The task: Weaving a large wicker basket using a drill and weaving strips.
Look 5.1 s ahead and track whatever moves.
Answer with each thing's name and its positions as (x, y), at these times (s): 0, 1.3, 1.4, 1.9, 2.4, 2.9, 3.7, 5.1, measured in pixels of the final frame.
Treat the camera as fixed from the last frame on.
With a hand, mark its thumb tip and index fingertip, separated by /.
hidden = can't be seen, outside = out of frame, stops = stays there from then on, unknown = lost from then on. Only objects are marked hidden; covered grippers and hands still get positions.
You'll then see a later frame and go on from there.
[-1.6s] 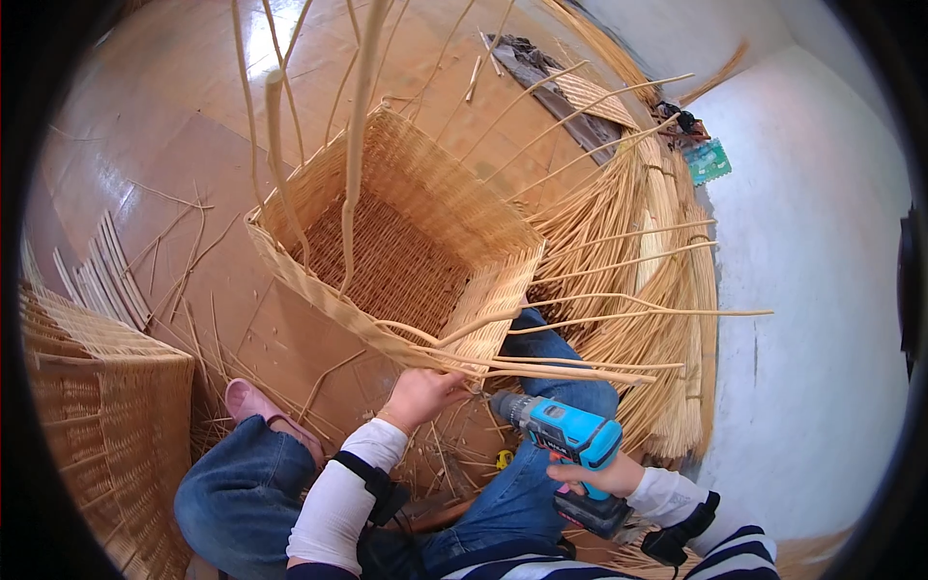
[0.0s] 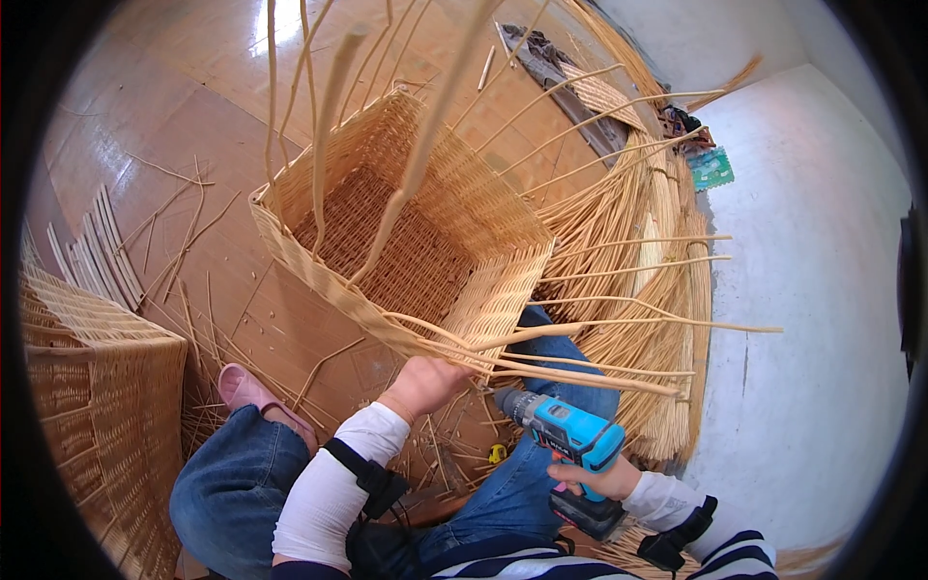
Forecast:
blue cordless drill: (574, 441) (569, 436) (571, 434) (563, 429) (643, 454) (618, 469) (470, 519) outside
left hand: (461, 380)/(470, 371) (468, 383)/(472, 378) (469, 384)/(472, 378) (475, 389)/(466, 370) (456, 398)/(464, 365) (433, 449)/(441, 431) (408, 477)/(411, 475) outside
right hand: (550, 472)/(552, 462) (546, 465)/(540, 433) (546, 465)/(540, 432) (543, 467)/(547, 455) (620, 484)/(615, 469) (573, 499)/(559, 482) (445, 507)/(419, 463) (463, 401)/(455, 391)

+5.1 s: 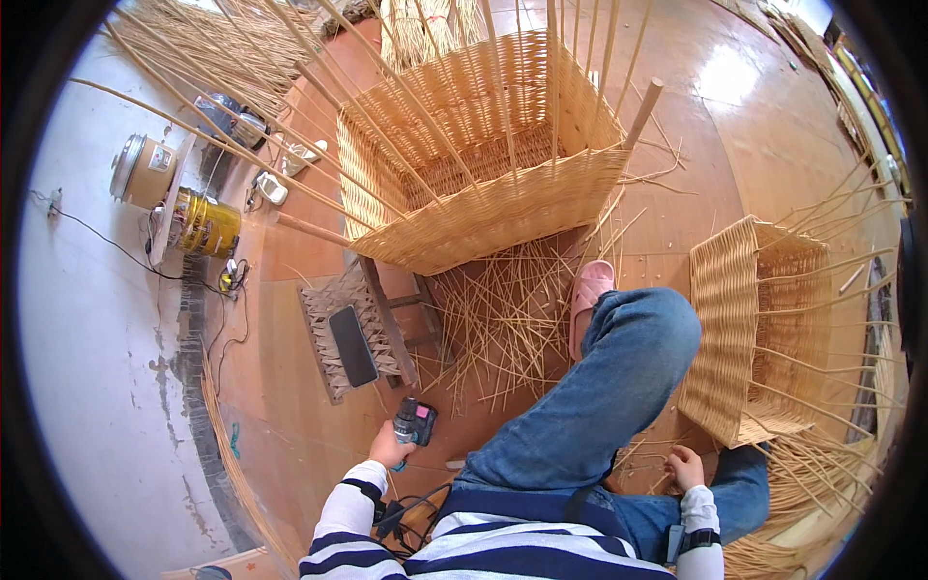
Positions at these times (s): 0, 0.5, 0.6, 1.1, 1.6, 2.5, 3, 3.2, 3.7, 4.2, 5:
small rectangular wicker basket: (757, 333) (757, 333) (757, 333) (757, 333) (757, 333) (757, 333) (757, 333) (760, 327) (789, 307) (795, 304) (814, 312)
blue cordless drill: (410, 428) (403, 424) (403, 423) (435, 450) hidden hidden hidden hidden hidden hidden hidden
left hand: (414, 447)/(398, 425) (407, 444)/(377, 422) (404, 458)/(380, 433) (518, 200)/(510, 154) (678, 379)/(675, 359) (673, 390)/(676, 383) (667, 434)/(678, 433) (675, 440)/(687, 439) (648, 423)/(660, 420) (686, 399)/(699, 397) (732, 384)/(737, 383)
right hand: (672, 456)/(672, 447) (665, 458)/(666, 449) (663, 455)/(663, 447) (654, 448)/(657, 438) (647, 440)/(647, 431) (654, 432)/(649, 427) (691, 434)/(699, 429) (688, 407)/(708, 409) (752, 366)/(752, 362) (770, 377)/(764, 369) (802, 384)/(793, 358)

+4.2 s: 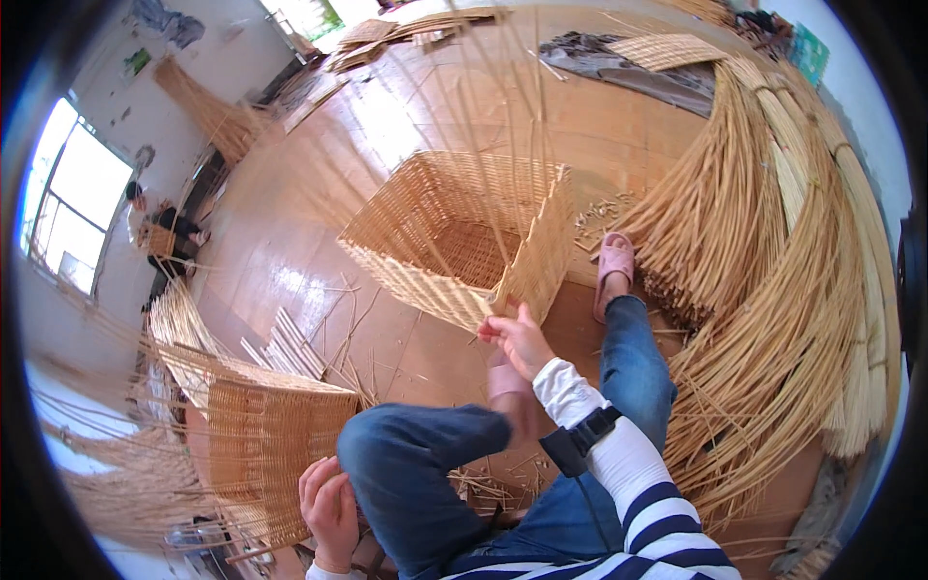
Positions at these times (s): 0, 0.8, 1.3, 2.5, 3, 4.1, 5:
small rectangular wicker basket: (461, 244) (464, 227) (467, 259) (484, 284) (481, 287) (473, 287) (473, 287)
small bunch of short willow rods: hidden hidden hidden (716, 410) hidden hidden (539, 443)
left hand: (346, 485)/(345, 479) (349, 450)/(347, 447) (430, 438)/(429, 433) (501, 390)/(507, 370) (524, 415)/(538, 398) (459, 421)/(495, 412) (520, 423)/(537, 409)
right hand: (491, 318)/(512, 300) (497, 287)/(495, 272) (510, 344)/(512, 345) (700, 429)/(714, 408) (688, 385)/(688, 383) (525, 451)/(526, 463) (548, 457)/(542, 437)

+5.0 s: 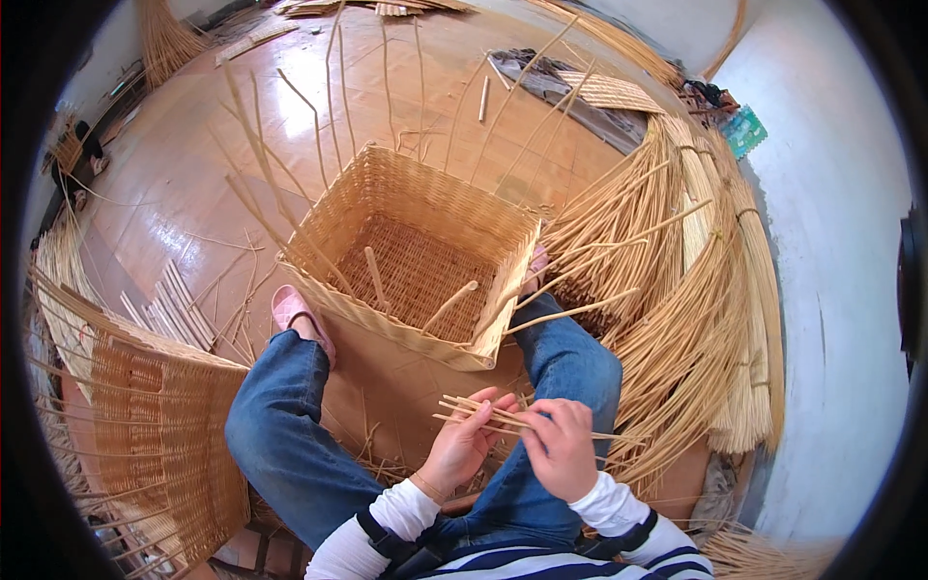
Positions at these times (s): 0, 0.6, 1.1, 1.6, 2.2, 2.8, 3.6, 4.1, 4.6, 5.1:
small rectangular wicker basket: (412, 261) (412, 261) (412, 261) (412, 261) (412, 261) (402, 269) (402, 271) (403, 265) (438, 254) (424, 257)
small bunch of short willow rods: (510, 420) (493, 417) (509, 440) (515, 442) (523, 439) (535, 432) (531, 438) (476, 436) (389, 414) (416, 418)
single short willow rod: hidden hidden (597, 404) (584, 393) (591, 384) (599, 374) (595, 377) (614, 385) hidden hidden
left hand: (483, 403)/(493, 390) (508, 419)/(515, 411) (476, 398)/(485, 404) (495, 377)/(499, 378) (496, 376)/(498, 378) (509, 375)/(507, 376) (504, 374)/(501, 376) (434, 376)/(440, 376) (329, 362)/(333, 356) (377, 365)/(385, 353)
right hand: (528, 432)/(525, 412) (489, 405)/(490, 396) (521, 376)/(528, 381) (512, 374)/(524, 379) (514, 380)/(521, 381) (517, 372)/(529, 374) (514, 372)/(520, 372) (501, 372)/(499, 374) (561, 289)/(559, 289) (369, 578)/(353, 572)

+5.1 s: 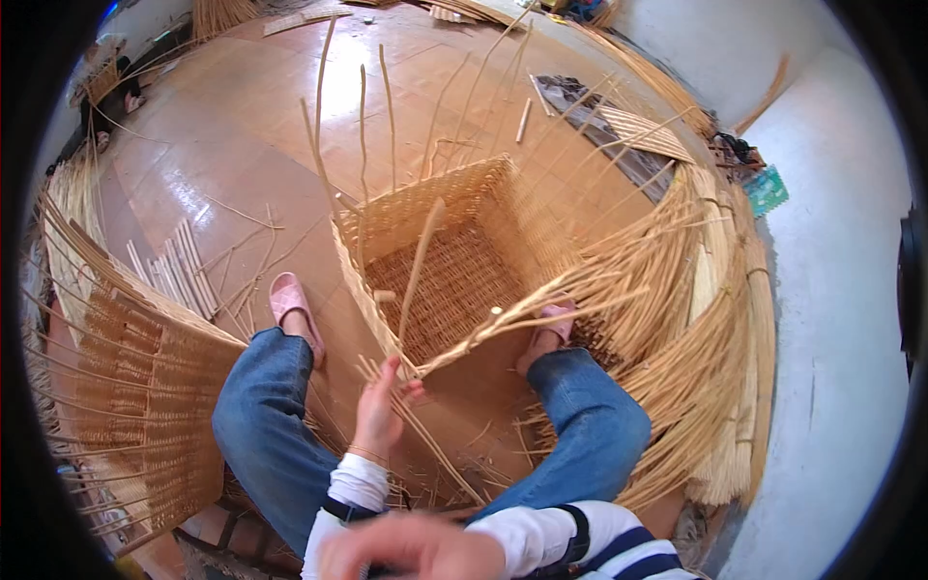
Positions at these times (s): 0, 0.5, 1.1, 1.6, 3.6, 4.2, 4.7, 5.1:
small rectangular wicker basket: (452, 270) (430, 270) (409, 275) (409, 275) (379, 293) (388, 291) (403, 287) (453, 282)
small bunch of short willow rods: (416, 426) (425, 420) (438, 438) (482, 460) (502, 469) (494, 473) (476, 458) (383, 410)
single short willow rod: hidden hidden (514, 409) (559, 420) (587, 420) (580, 416) (575, 403) hidden
left hand: (386, 367)/(395, 357) (361, 366)/(373, 343) (396, 375)/(412, 377) (456, 390)/(470, 399) (483, 381)/(486, 394) (475, 378)/(480, 393) (468, 384)/(473, 399) (337, 363)/(345, 360)
right hand: outside/(360, 578) (318, 560)/(313, 544) (447, 378)/(446, 370) (491, 405)/(484, 396) (484, 400)/(494, 400) (481, 402)/(490, 397) (470, 438)/(480, 429) (478, 388)/(470, 390)

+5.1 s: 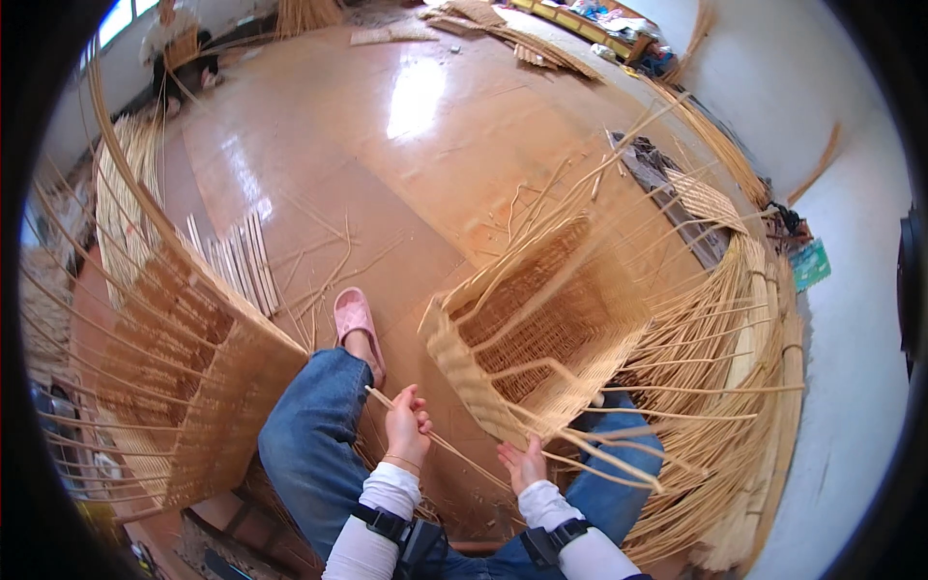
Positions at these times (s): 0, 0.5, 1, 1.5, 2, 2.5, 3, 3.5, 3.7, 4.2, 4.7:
small rectangular wicker basket: (534, 333) (486, 331) (497, 329) stops
small bunch of short willow rods: (441, 441) (409, 438) (494, 461) (551, 481) (600, 478) (596, 476) (590, 501) (585, 479) (584, 479) (573, 477) (582, 484)
left hand: (404, 390)/(412, 388) (399, 398)/(405, 388) (479, 415)/(499, 416) (528, 452)/(538, 442) (562, 468)/(575, 463) (563, 456)/(571, 460) (559, 457)/(563, 459) (556, 448)/(564, 453) (557, 448)/(567, 453) (562, 450)/(568, 452) (567, 455)/(577, 455)
right hand: (532, 433)/(521, 433) (555, 409)/(549, 411) (541, 460)/(546, 450) (581, 514)/(575, 516) (589, 478)/(590, 477) (591, 469)/(593, 472) (593, 463)/(600, 466) (595, 461)/(602, 464) (594, 461)/(598, 463) (573, 458)/(580, 463) (581, 456)/(584, 457)

